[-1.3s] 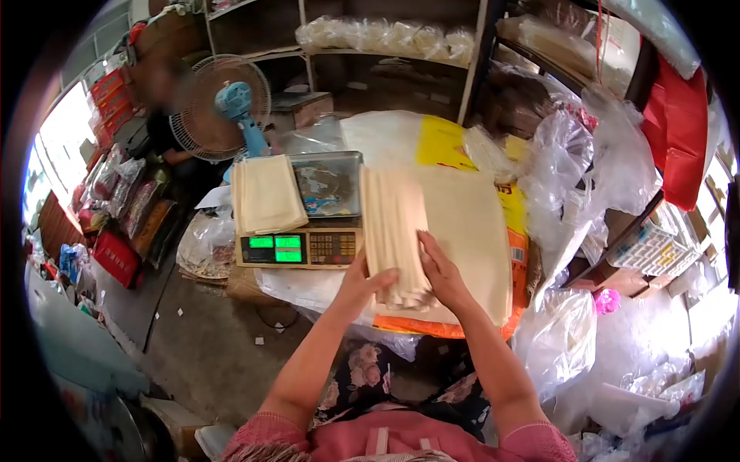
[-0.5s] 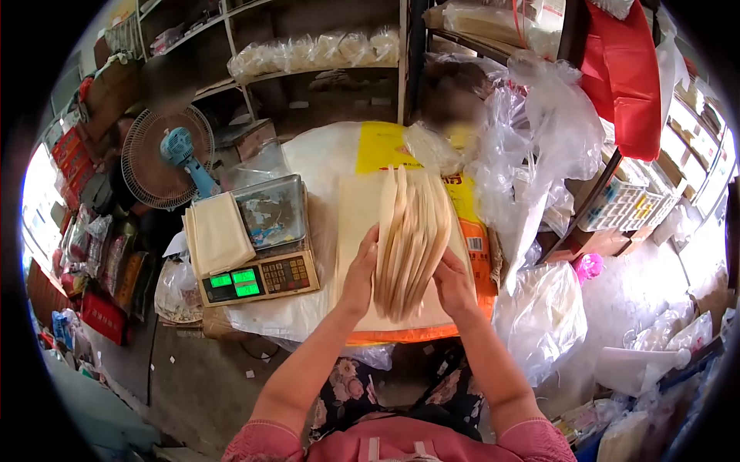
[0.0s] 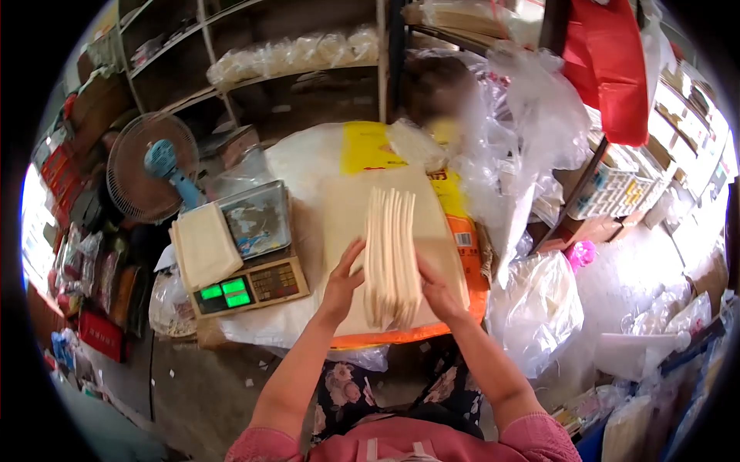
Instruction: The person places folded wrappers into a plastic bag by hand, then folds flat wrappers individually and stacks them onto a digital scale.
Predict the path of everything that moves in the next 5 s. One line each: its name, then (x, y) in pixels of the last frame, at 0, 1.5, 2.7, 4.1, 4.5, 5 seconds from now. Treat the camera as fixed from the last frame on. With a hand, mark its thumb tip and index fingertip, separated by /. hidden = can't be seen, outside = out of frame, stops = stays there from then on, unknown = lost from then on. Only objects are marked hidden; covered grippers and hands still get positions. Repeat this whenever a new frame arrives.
stack of folded beige wrappers: (391, 258) (383, 255) (383, 255) (383, 255) (381, 251) (402, 275)
clear plastic bag: hidden (524, 203) (365, 361) (416, 305) (421, 315) (452, 316)
left hand: (366, 266)/(365, 242) (333, 325)/(330, 309) (358, 340)/(348, 329) (354, 304)/(354, 300) (369, 304)/(375, 305) (339, 273)/(336, 251)
right hand: (413, 274)/(409, 250) (519, 214)/(525, 216) (391, 342)/(393, 338) (435, 292)/(431, 291) (417, 317)/(410, 312) (431, 295)/(421, 287)

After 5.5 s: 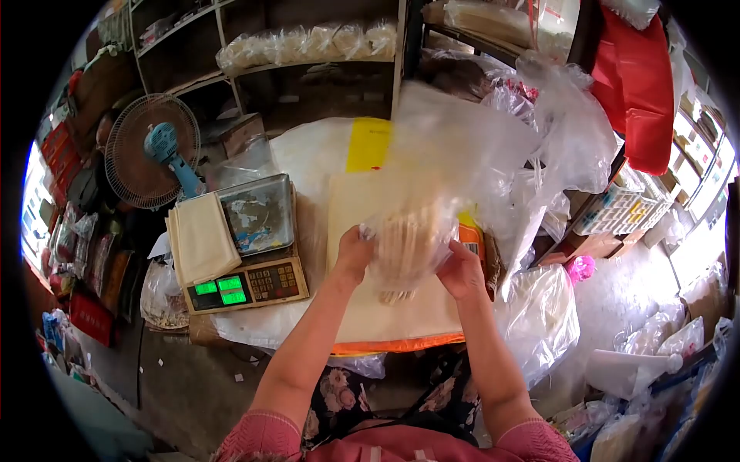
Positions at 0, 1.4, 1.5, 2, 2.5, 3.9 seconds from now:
stack of folded beige wrappers: (407, 248) (385, 263) stops
clear plastic bag: (434, 185) (389, 263) (389, 266) (389, 262) (387, 268) (389, 271)
left hand: (377, 234)/(380, 230) (375, 343)/(382, 342) (375, 342)/(381, 332) (383, 342)/(381, 338) (338, 317)/(336, 315) (353, 315)/(358, 305)
right hand: (451, 242)/(444, 233) (420, 361)/(404, 353) (406, 364)/(390, 354) (393, 328)/(393, 319) (442, 322)/(446, 325) (501, 275)/(500, 264)

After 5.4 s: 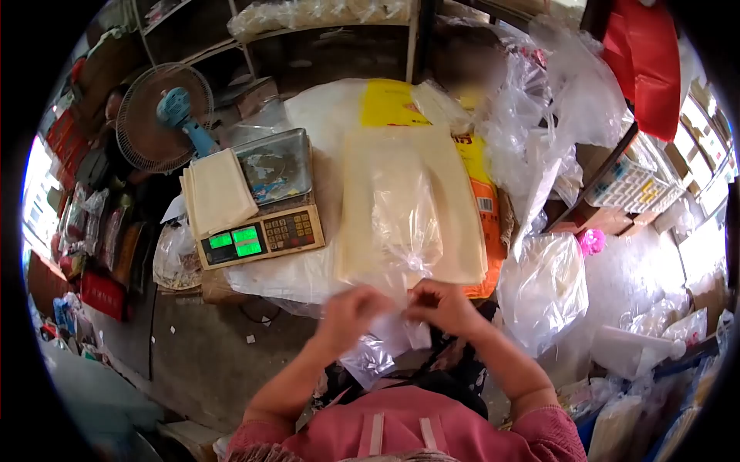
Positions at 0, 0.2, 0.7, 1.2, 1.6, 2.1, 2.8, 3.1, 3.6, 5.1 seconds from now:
stack of folded beige wrappers: (405, 216) (405, 216) (405, 216) (405, 216) (423, 203) (419, 196) (414, 175) (377, 207) stops
clear plastic bag: (384, 335) (385, 322) (377, 320) (439, 269) (478, 220) (432, 182) (412, 152) (384, 202) (354, 217) (373, 228)
left hand: (379, 301)/(375, 299) (348, 281)/(357, 288) (300, 244)/(309, 250) (358, 236)/(360, 236) (384, 243)/(393, 250) (367, 203)/(367, 202) (442, 68)/(448, 55) (388, 253)/(388, 248) (373, 288)/(372, 288) (381, 303)/(388, 308)
right hand: (406, 311)/(411, 306) (427, 308)/(442, 307) (421, 371)/(419, 347) (463, 230)/(453, 229) (485, 202)/(470, 196) (449, 209)/(444, 205) (480, 202)/(480, 190) (440, 310)/(433, 296) (396, 316)/(378, 309) (382, 320)/(397, 305)

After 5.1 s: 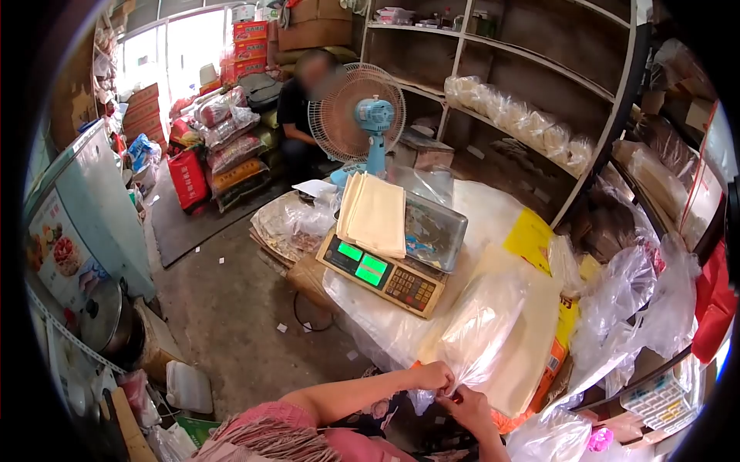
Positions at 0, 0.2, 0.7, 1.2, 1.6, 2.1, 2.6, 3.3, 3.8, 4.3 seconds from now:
stack of folded beige wrappers: (483, 323) (483, 323) (483, 323) (483, 323) (483, 323) (483, 323) (483, 323) (483, 323) (486, 334) (662, 172)
clear plastic bag: (481, 333) (479, 329) (479, 336) (480, 333) (481, 320) (485, 322) (490, 322) (491, 325) (488, 336) (665, 171)
left hand: (445, 387)/(446, 395) (444, 388)/(447, 395) (440, 395)/(440, 397) (445, 394)/(443, 393) (449, 357)/(453, 356) (459, 375)/(460, 369) (462, 377)/(469, 372) (457, 357)/(457, 354) (466, 350)/(461, 340) (483, 365)/(493, 335)
right hand: (438, 400)/(455, 396) (441, 401)/(458, 398) (440, 403)/(452, 406) (454, 410)/(460, 417) (477, 384)/(477, 382) (470, 373)/(479, 368) (462, 386)/(462, 384) (479, 378)/(487, 365) (498, 350)/(484, 351) (679, 208)/(667, 204)

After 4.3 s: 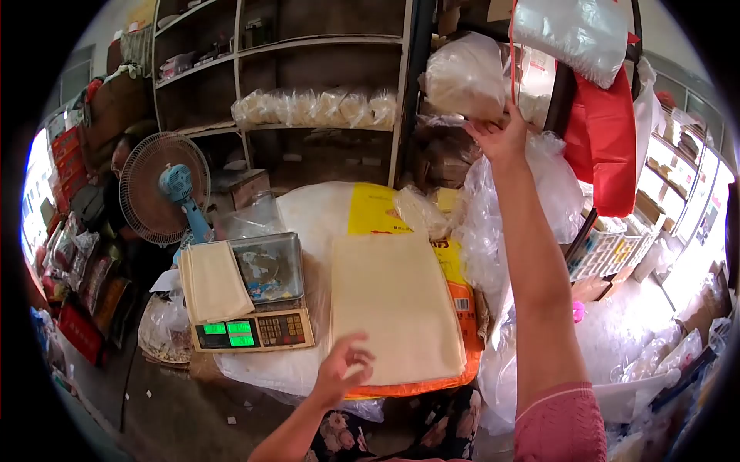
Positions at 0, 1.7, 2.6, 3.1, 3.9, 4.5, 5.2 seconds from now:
large beige wrapper sheet: (393, 306) (393, 306) (393, 306) (393, 306) (393, 306) (381, 291) (390, 325)
left hand: (371, 369)/(364, 336) (318, 461)/(317, 461) (326, 446)/(326, 450) (313, 430)/(314, 430) (350, 400)/(359, 394) (367, 379)/(369, 365) (336, 375)/(345, 367)
right hand: (501, 101)/(486, 105) outside (390, 436)/(389, 437) (384, 427)/(384, 426) (369, 364)/(371, 364) (414, 284)/(414, 285) (464, 357)/(444, 354)

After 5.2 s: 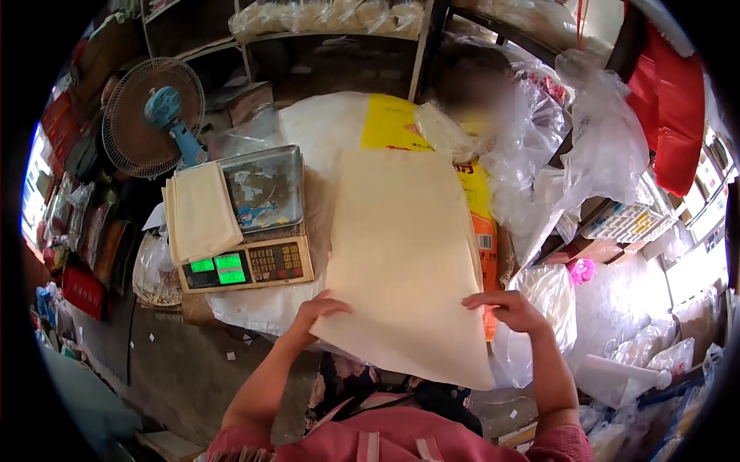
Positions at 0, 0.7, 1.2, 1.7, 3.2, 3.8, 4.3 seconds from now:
large beige wrapper sheet: (405, 266) (402, 231) (405, 228) (394, 275) (369, 224) (268, 188) (268, 188)
folded beige wrapper: (206, 210) (206, 210) (206, 210) (206, 210) (206, 210) (206, 209) (211, 191)
left hand: (337, 320)/(348, 311) (382, 304)/(372, 270) (350, 299)/(358, 285) (346, 319)/(346, 307) (353, 279)/(332, 244) (200, 223)/(181, 227) (197, 217)/(184, 202)
right hand: (488, 314)/(467, 308) (456, 266)/(469, 251) (399, 293)/(397, 266) (435, 314)/(437, 303) (378, 293)/(384, 255) (299, 225)/(307, 191) (433, 279)/(433, 254)

